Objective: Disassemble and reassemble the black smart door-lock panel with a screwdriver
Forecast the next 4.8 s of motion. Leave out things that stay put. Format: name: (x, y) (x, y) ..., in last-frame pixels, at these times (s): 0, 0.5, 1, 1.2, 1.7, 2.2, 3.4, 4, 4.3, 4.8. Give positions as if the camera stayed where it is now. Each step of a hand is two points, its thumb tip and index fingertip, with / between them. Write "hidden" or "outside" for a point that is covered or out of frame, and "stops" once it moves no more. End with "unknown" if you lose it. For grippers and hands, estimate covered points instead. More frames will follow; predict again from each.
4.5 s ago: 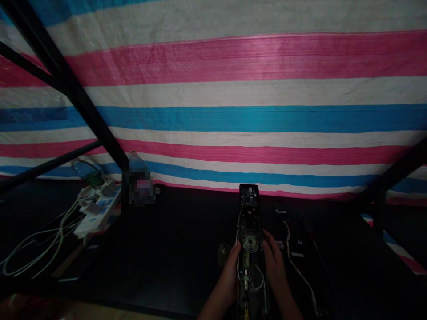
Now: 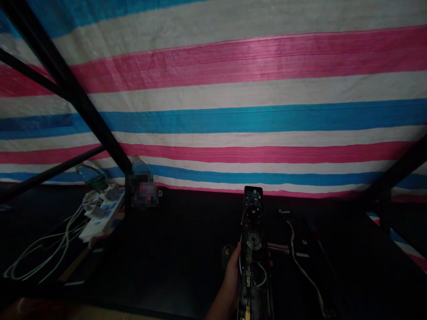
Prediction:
left hand: (240, 240)/(256, 244) (243, 241)/(257, 248) (240, 248)/(246, 237) (237, 250)/(240, 233) (240, 253)/(240, 231) (240, 251)/(241, 233) (240, 252)/(240, 231) (241, 252)/(241, 229) (242, 254)/(241, 229) (243, 257)/(241, 230)

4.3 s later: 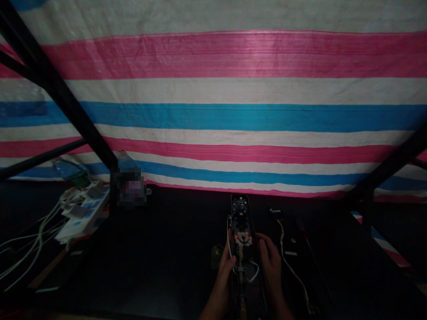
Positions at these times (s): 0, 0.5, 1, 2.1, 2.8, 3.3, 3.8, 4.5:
left hand: (232, 254)/(233, 229) (233, 257)/(232, 230) (235, 256)/(234, 229) (237, 260)/(232, 228) (237, 261)/(232, 228) (230, 247)/(231, 229) (231, 247)/(232, 229) (232, 244)/(232, 228)

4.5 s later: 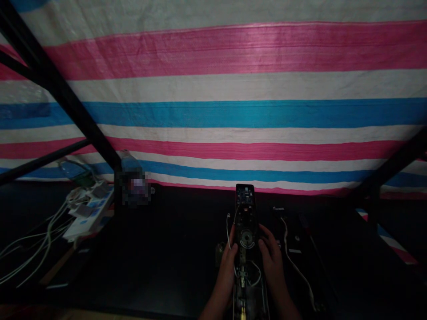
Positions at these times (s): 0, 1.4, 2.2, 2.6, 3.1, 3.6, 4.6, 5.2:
left hand: (236, 242)/(236, 226) (233, 241)/(236, 226) (235, 240)/(241, 231) (234, 242)/(238, 231) (235, 242)/(239, 233) (234, 242)/(237, 229) (238, 251)/(237, 229) (237, 246)/(236, 227)

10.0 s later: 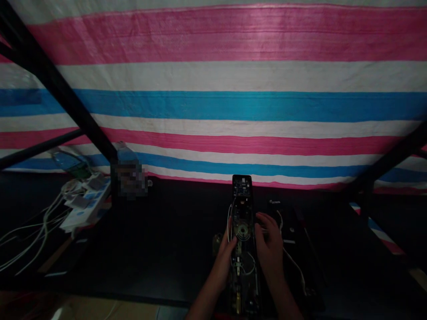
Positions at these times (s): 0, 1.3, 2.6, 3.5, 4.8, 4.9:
right hand: (257, 226)/(254, 218) (236, 215)/(234, 217) (237, 218)/(235, 217) (237, 217)/(234, 216) (233, 209)/(232, 213) (233, 208)/(232, 213)

